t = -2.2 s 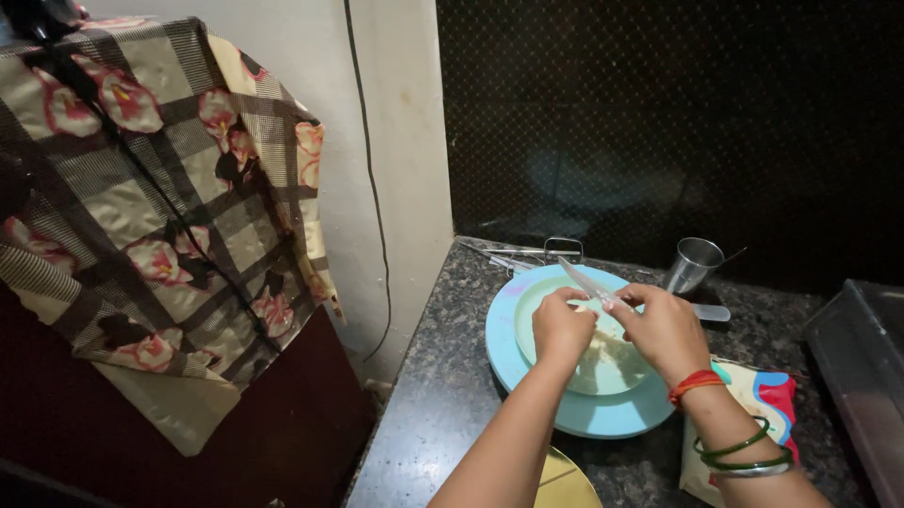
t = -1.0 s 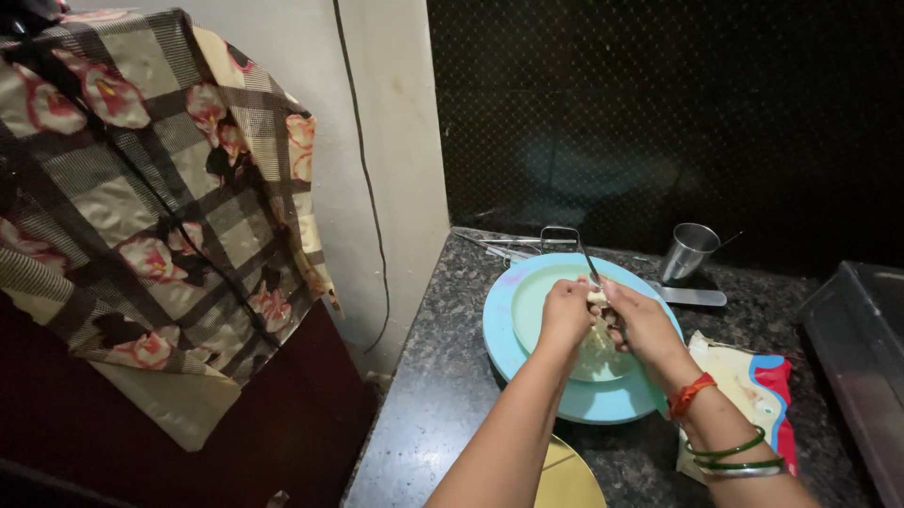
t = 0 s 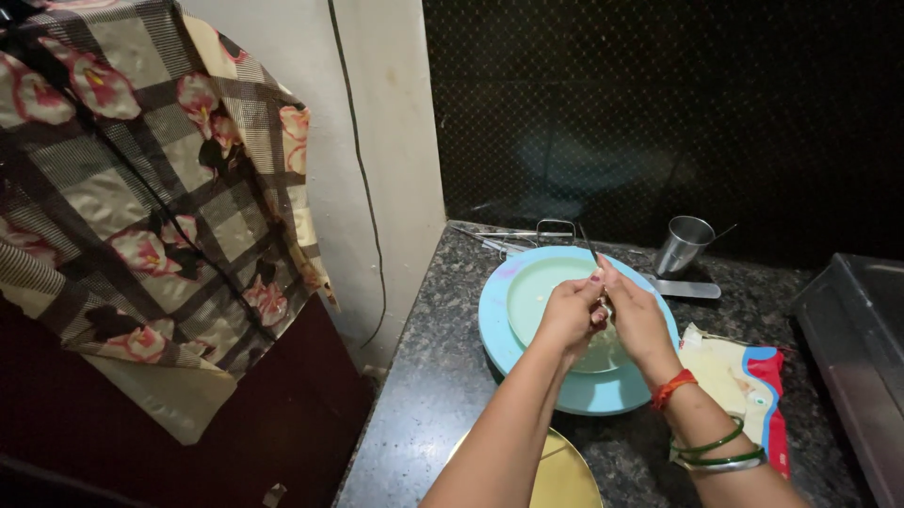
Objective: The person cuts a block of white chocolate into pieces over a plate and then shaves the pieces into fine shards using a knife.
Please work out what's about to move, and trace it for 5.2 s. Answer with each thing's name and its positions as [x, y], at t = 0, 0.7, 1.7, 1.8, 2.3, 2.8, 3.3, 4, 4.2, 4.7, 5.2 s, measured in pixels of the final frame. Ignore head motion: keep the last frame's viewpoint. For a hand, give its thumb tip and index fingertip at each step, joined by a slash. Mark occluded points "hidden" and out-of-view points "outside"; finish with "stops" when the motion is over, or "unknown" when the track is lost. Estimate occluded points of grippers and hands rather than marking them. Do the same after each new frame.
knife with teal handle: [600, 271] [601, 264] [595, 262] [593, 258] [591, 275] [606, 279] [618, 278] [605, 271] [602, 269] stops
small piece of white chocolate: [600, 296] hidden hidden hidden [582, 297] [590, 289] [588, 297] [595, 288] stops
left hand: [599, 272]/[610, 291] [596, 269]/[609, 290] [603, 267]/[609, 286] [600, 269]/[605, 286] [591, 269]/[591, 282] [586, 270]/[592, 290] [585, 285]/[595, 284] [594, 284]/[587, 268] [595, 279]/[590, 275] [595, 266]/[590, 291] [590, 275]/[593, 277]
right hand: [612, 273]/[600, 257] [608, 270]/[604, 255] [611, 270]/[586, 271] [608, 272]/[583, 269] [597, 292]/[595, 271] [597, 289]/[602, 262] [604, 283]/[612, 258] [609, 279]/[599, 268] [608, 275]/[598, 275] [605, 275]/[597, 275] [603, 269]/[590, 263]

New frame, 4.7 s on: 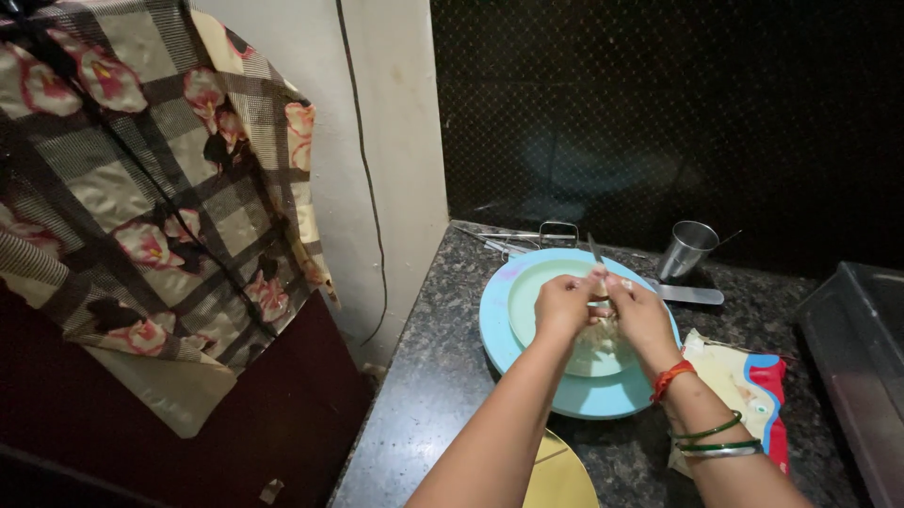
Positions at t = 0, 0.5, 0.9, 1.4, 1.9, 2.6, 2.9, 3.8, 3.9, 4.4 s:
small piece of white chocolate: [597, 299] [596, 293] [590, 279] [589, 278] [592, 277] [592, 278] [592, 282] [590, 284] [590, 285] hidden
left hand: [601, 270]/[596, 294] [595, 279]/[598, 281] [590, 277]/[593, 277] [587, 276]/[590, 276] [594, 275]/[596, 277] [595, 270]/[605, 281] [596, 274]/[607, 282] [592, 279]/[600, 287] [593, 278]/[602, 285] [590, 284]/[595, 297]
right hand: [611, 279]/[603, 279] [609, 273]/[596, 266] [603, 278]/[596, 264] [606, 273]/[607, 249] [607, 272]/[603, 260] [606, 270]/[607, 243] [603, 273]/[600, 251] [602, 277]/[599, 262] [602, 276]/[598, 258] [598, 282]/[592, 258]

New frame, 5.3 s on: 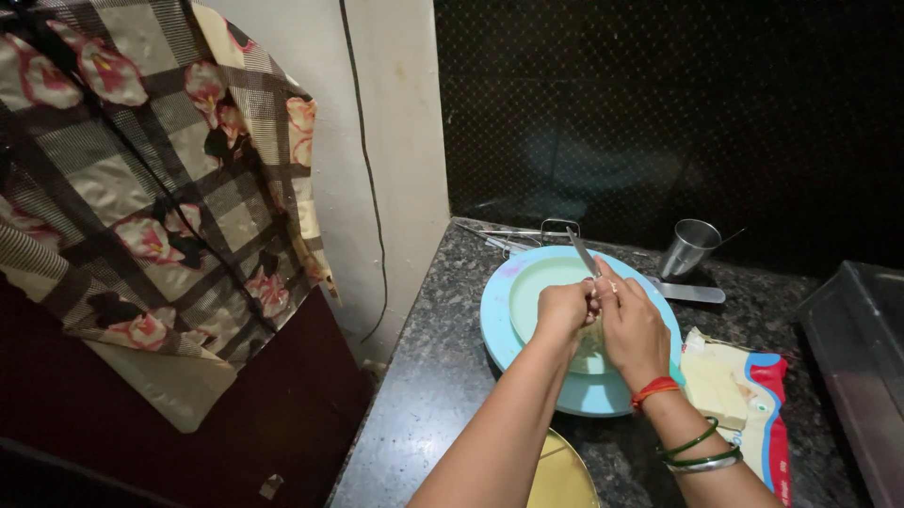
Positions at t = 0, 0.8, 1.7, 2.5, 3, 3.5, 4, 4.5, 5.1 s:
left hand: [591, 281]/[598, 293] [568, 276]/[564, 287] [595, 286]/[601, 285] [592, 290]/[598, 289] [594, 288]/[600, 288] [592, 289]/[598, 288] [589, 289]/[596, 298] [604, 289]/[602, 295] [593, 286]/[596, 292]

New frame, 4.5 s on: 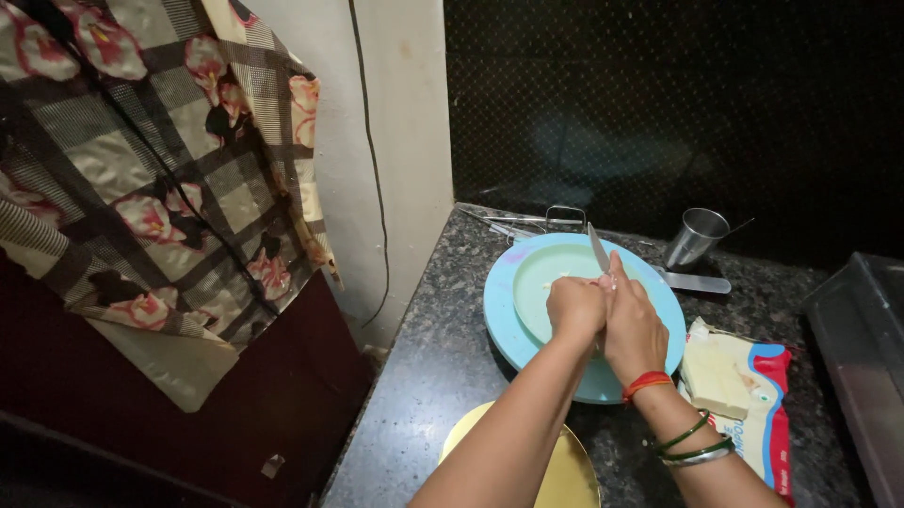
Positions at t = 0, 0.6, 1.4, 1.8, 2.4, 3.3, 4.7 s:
knife with teal handle: [606, 268] [599, 267] [595, 274] [600, 262] [602, 254] [608, 317] [613, 287]
left hand: [606, 281]/[604, 288] [595, 278]/[597, 285] [599, 286]/[593, 291] [596, 275]/[594, 269] [601, 266]/[603, 264] [586, 258]/[580, 275] [607, 279]/[608, 291]
right hand: [604, 282]/[614, 252] [605, 275]/[602, 261] [603, 286]/[597, 260] [605, 272]/[600, 257] [614, 259]/[601, 252] [598, 282]/[580, 291] [619, 270]/[596, 289]

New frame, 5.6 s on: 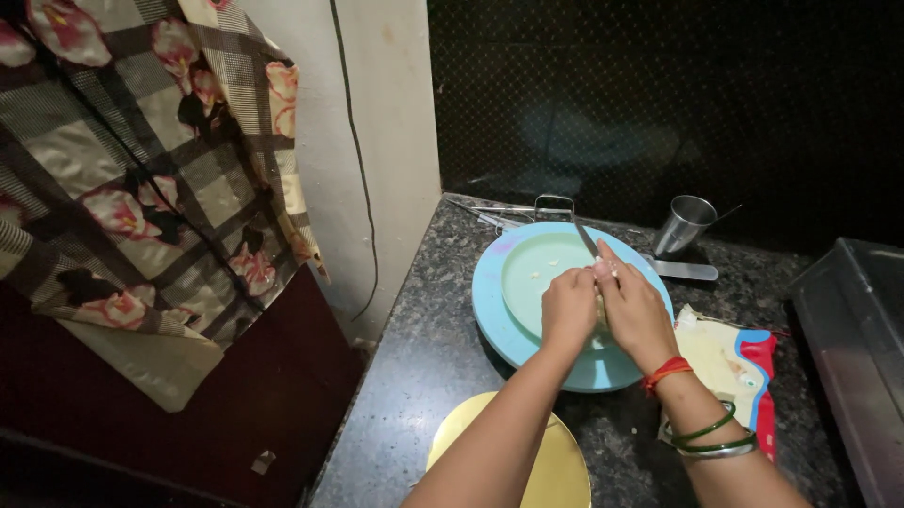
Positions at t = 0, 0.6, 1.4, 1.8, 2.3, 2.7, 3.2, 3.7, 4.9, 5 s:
left hand: [586, 270]/[594, 284] [591, 268]/[584, 288] [594, 267]/[588, 285] [591, 267]/[582, 289] [588, 261]/[585, 286] [592, 260]/[593, 282] [593, 238]/[593, 290] [591, 262]/[596, 277] [582, 255]/[594, 272] [581, 253]/[598, 269]
right hand: [601, 262]/[601, 240] [601, 264]/[594, 243] [597, 263]/[587, 241] [596, 264]/[592, 239] [591, 263]/[581, 248] [600, 260]/[597, 242] [600, 280]/[593, 267] [601, 273]/[597, 245] stops

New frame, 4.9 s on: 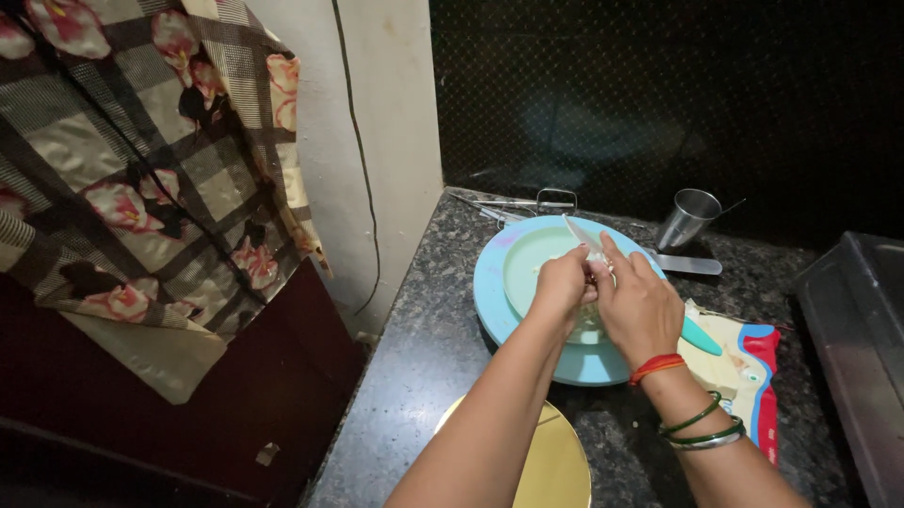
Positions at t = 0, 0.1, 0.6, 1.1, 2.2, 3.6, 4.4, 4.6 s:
knife with teal handle: [600, 260] [601, 260] [596, 262] [597, 260] [611, 242] [623, 219] [612, 245] [611, 239]
left hand: [583, 248]/[596, 265] [582, 245]/[599, 262] [576, 242]/[595, 267] [577, 239]/[599, 261] [569, 245]/[579, 235] [601, 225]/[584, 227] [596, 230]/[612, 260] [597, 249]/[593, 276]
right hand: [596, 267]/[602, 234] [599, 269]/[602, 236] [597, 270]/[594, 240] [601, 271]/[602, 239] [601, 264]/[597, 258] [629, 222]/[632, 233] [606, 226]/[605, 212] [612, 217]/[612, 203]

